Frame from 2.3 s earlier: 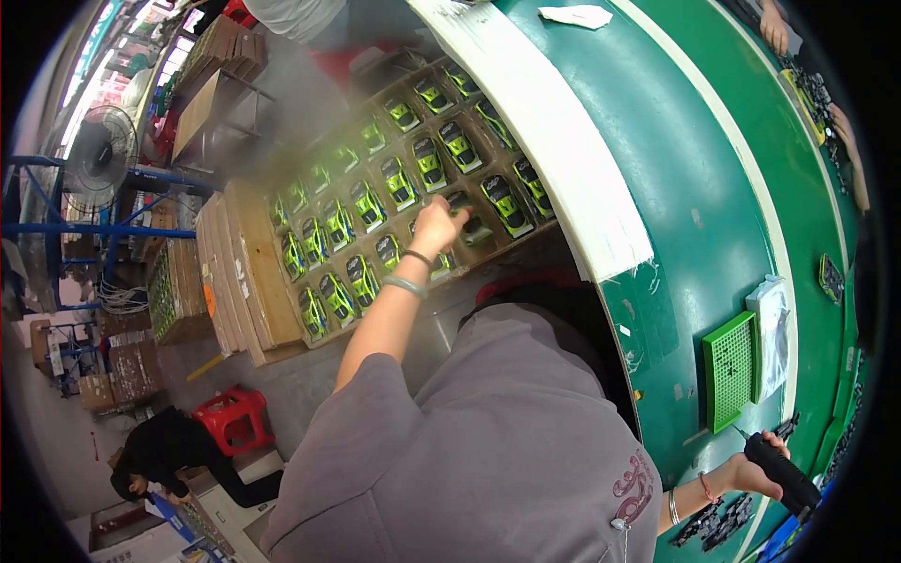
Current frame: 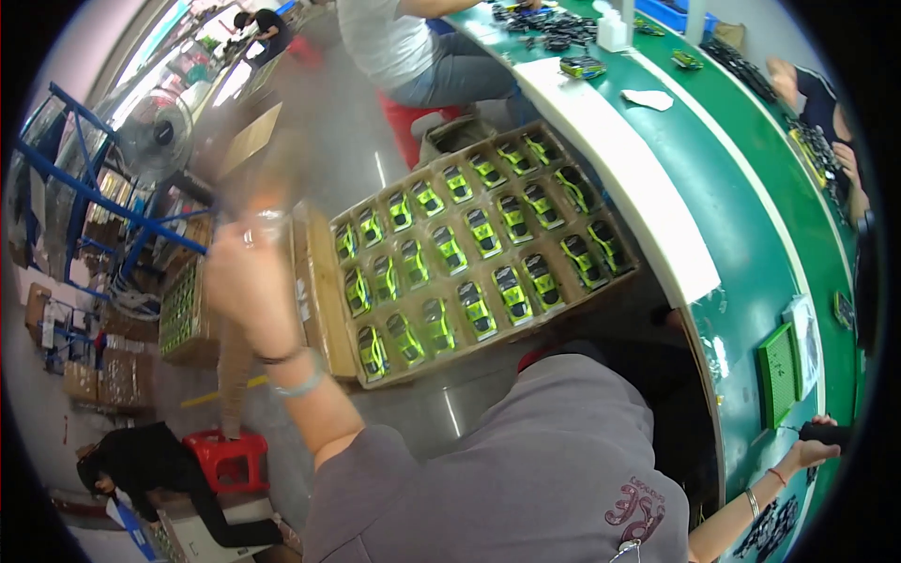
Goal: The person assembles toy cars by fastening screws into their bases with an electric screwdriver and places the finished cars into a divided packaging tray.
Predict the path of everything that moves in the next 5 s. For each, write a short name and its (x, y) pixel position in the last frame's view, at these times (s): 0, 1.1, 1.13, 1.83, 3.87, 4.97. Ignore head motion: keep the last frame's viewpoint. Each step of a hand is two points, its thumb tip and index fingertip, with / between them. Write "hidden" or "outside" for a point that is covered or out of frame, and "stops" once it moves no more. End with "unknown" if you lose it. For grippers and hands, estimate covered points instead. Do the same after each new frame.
black electric screwdriver: (826, 435) (825, 448) (828, 445) (825, 451) hidden (817, 456)
brown divided packaging tray: (253, 239) (474, 249) (472, 248) (660, 273) stops
left hand: (259, 215)/(248, 236) (498, 329)/(483, 321) (493, 332)/(477, 323) (817, 340)/(820, 328) unknown

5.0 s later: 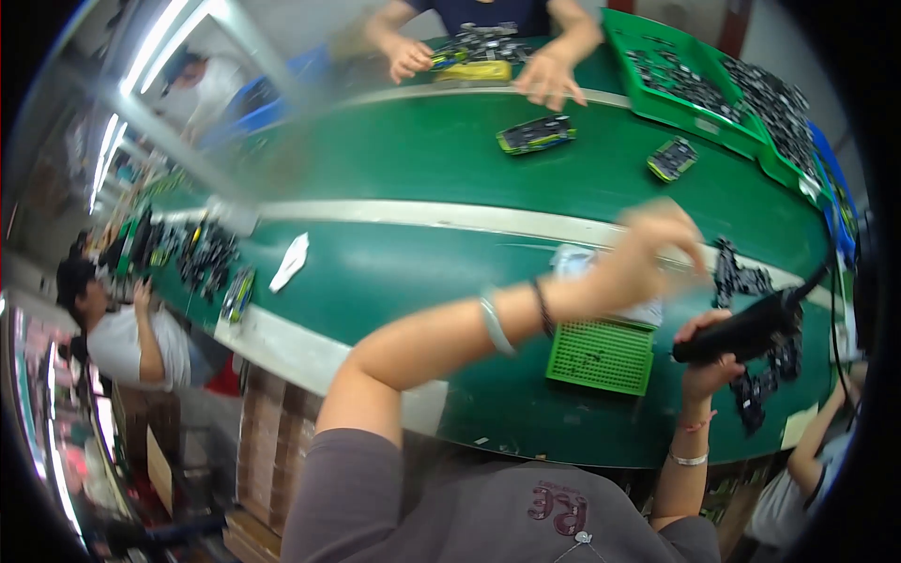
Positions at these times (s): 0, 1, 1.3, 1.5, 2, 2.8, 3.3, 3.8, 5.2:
black electric screwdriver: (741, 331) (744, 327) (766, 333) (774, 349) (755, 338) (778, 386) (778, 375) (767, 259) (771, 325)
lime green and black toy car: (536, 134) (628, 283) (622, 280) (620, 279) (612, 280) (612, 280) (612, 280) (618, 282) (610, 279)
left hand: (698, 276)/(696, 266) (598, 298)/(632, 276) (597, 298)/(628, 278) (597, 297)/(628, 278) (589, 331)/(608, 332) (636, 332)/(635, 336) (636, 331)/(641, 324) (599, 304)/(629, 282) (594, 361)/(588, 356)
right hand: (748, 370)/(716, 323) (745, 375)/(694, 325) (762, 393)/(713, 324) (770, 421)/(715, 324) (752, 406)/(688, 320) (780, 454)/(753, 352) (768, 447)/(743, 336) (767, 323)/(702, 250) (768, 393)/(716, 299)

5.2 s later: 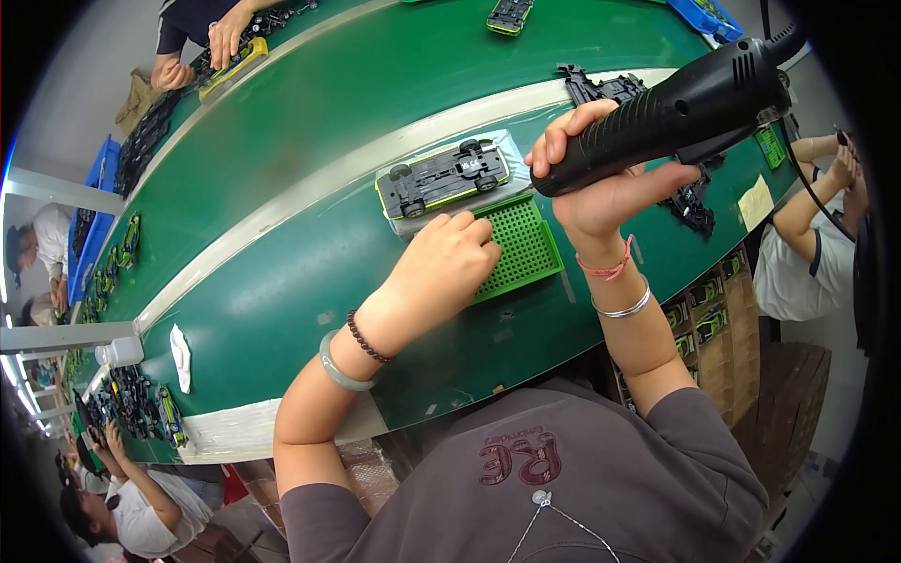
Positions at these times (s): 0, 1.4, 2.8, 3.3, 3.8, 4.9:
black electric screwdriver: (664, 120) (696, 157) (370, 66) (352, 83) (365, 78) (643, 147)
lime green and black toy car: (443, 177) (443, 177) (447, 181) (446, 180) (446, 177) (375, 113)
left hand: (484, 265)/(474, 266) (496, 221)/(483, 204) (409, 232)/(393, 177) (408, 230)/(392, 175) (411, 228)/(386, 175) (390, 77)/(376, 53)
right hand: (707, 196)/(575, 127) (739, 236)/(612, 145) (398, 132)/(350, 154) (382, 110)/(356, 159) (392, 107)/(361, 158) (661, 195)/(586, 161)

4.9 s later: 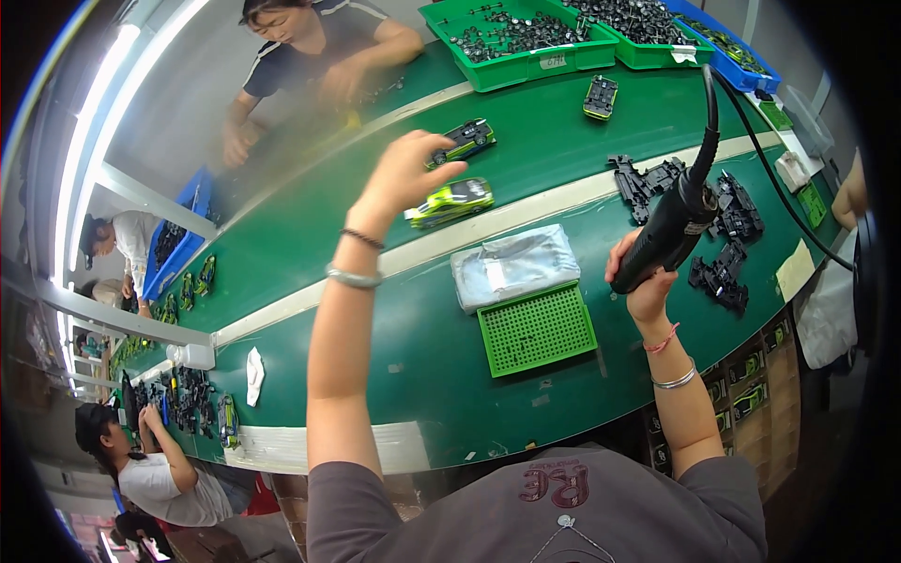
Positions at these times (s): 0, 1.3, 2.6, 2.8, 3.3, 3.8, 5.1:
black electric screwdriver: (666, 235) (661, 191) (641, 231) (616, 232) (627, 221) (622, 222) (638, 234)
lime green and black toy car: (450, 203) (306, 484) hidden hidden hidden hidden hidden
left hand: (463, 172)/(451, 148) (292, 479)/(297, 485) (431, 320)/(427, 304) (427, 329)/(421, 314) (364, 301)/(353, 291) (322, 298)/(350, 302) (346, 297)/(357, 303)
right hand: (676, 279)/(621, 250) (680, 214)/(632, 203) (643, 278)/(607, 263) (625, 274)/(595, 262) (634, 265)/(602, 256) (632, 270)/(602, 258) (644, 290)/(609, 263)

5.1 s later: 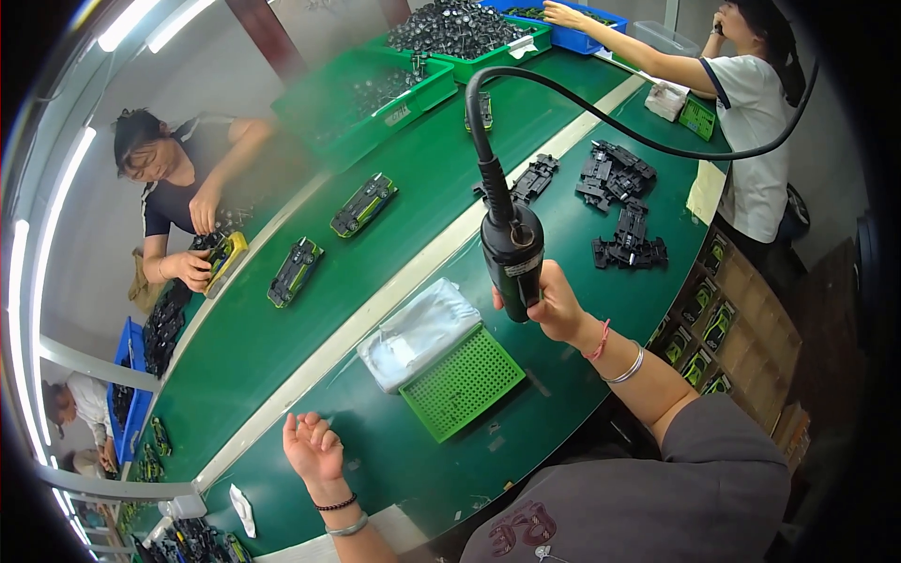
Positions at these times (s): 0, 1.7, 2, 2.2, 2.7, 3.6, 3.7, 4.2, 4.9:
black electric screwdriver: (514, 258) (536, 235) (561, 235) (540, 271) (537, 274) (575, 251) (582, 252) (574, 266) (555, 243)
lime green and black toy car: (294, 272) (405, 335) stops
left hand: (287, 414)/(297, 418) (418, 357)/(408, 326) (422, 350)/(414, 320) (420, 353)/(415, 322) (449, 392)/(447, 396) (452, 370)/(448, 361) (455, 365)/(447, 354) (465, 372)/(455, 338) (448, 363)/(434, 344)
right hand: (536, 313)/(502, 295) (560, 280)/(502, 280) (600, 288)/(513, 277) (609, 324)/(468, 329) (603, 316)/(473, 317) (617, 303)/(491, 303) (628, 293)/(505, 300) (635, 291)/(510, 301) (622, 282)/(486, 282)

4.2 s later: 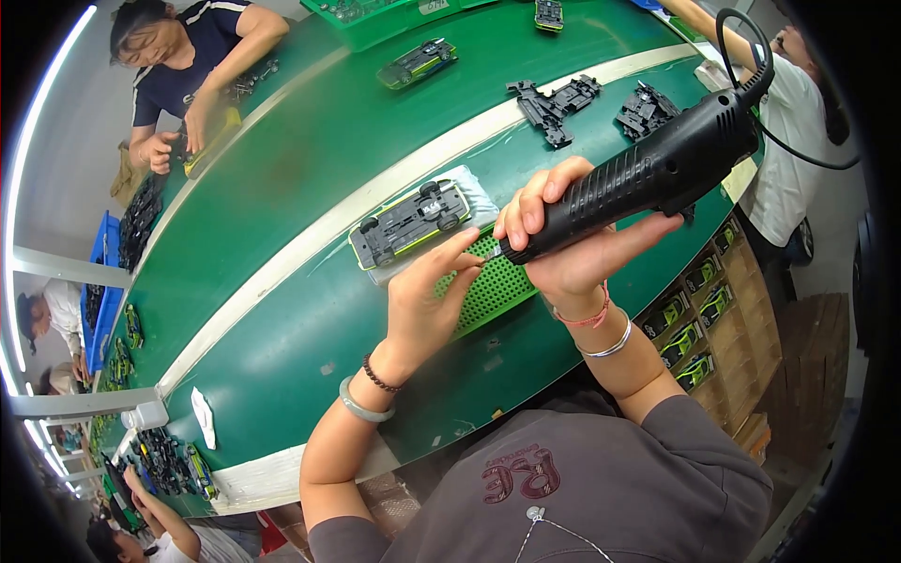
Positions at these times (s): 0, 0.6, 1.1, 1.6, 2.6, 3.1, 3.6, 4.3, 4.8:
black electric screwdriver: (636, 176) (626, 142) (520, 76) (450, 73) (582, 135) (641, 166) (630, 161) (340, 116) (297, 157)
left hand: (475, 273)/(474, 231) (459, 260)/(449, 233) (402, 261)/(399, 218) (399, 259)/(396, 220) (447, 301)/(448, 298) (451, 256)/(453, 252) (451, 257)/(452, 248) (387, 272)/(365, 214) (387, 272)/(363, 228)
right hand: (689, 226)/(560, 194) (684, 210)/(537, 164) (556, 137)/(451, 134) (481, 96)/(429, 147) (649, 200)/(501, 170) (723, 228)/(554, 170) (701, 232)/(528, 179) (382, 168)/(322, 194) (319, 199)/(320, 222)

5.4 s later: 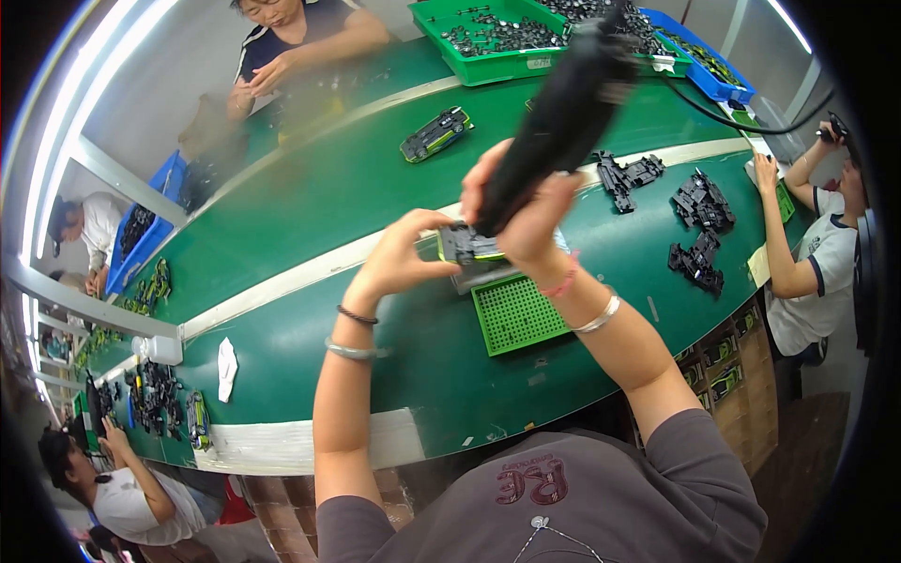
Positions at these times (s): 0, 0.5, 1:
black electric screwdriver: (556, 129) (646, 221) (655, 223)
lime green and black toy car: (486, 242) (304, 223) (418, 192)
left hand: (455, 270)/(451, 222) (308, 238)/(303, 212) (450, 161)/(443, 141)
right hand: (597, 181)/(477, 176) (663, 257)/(604, 241) (672, 261)/(609, 243)

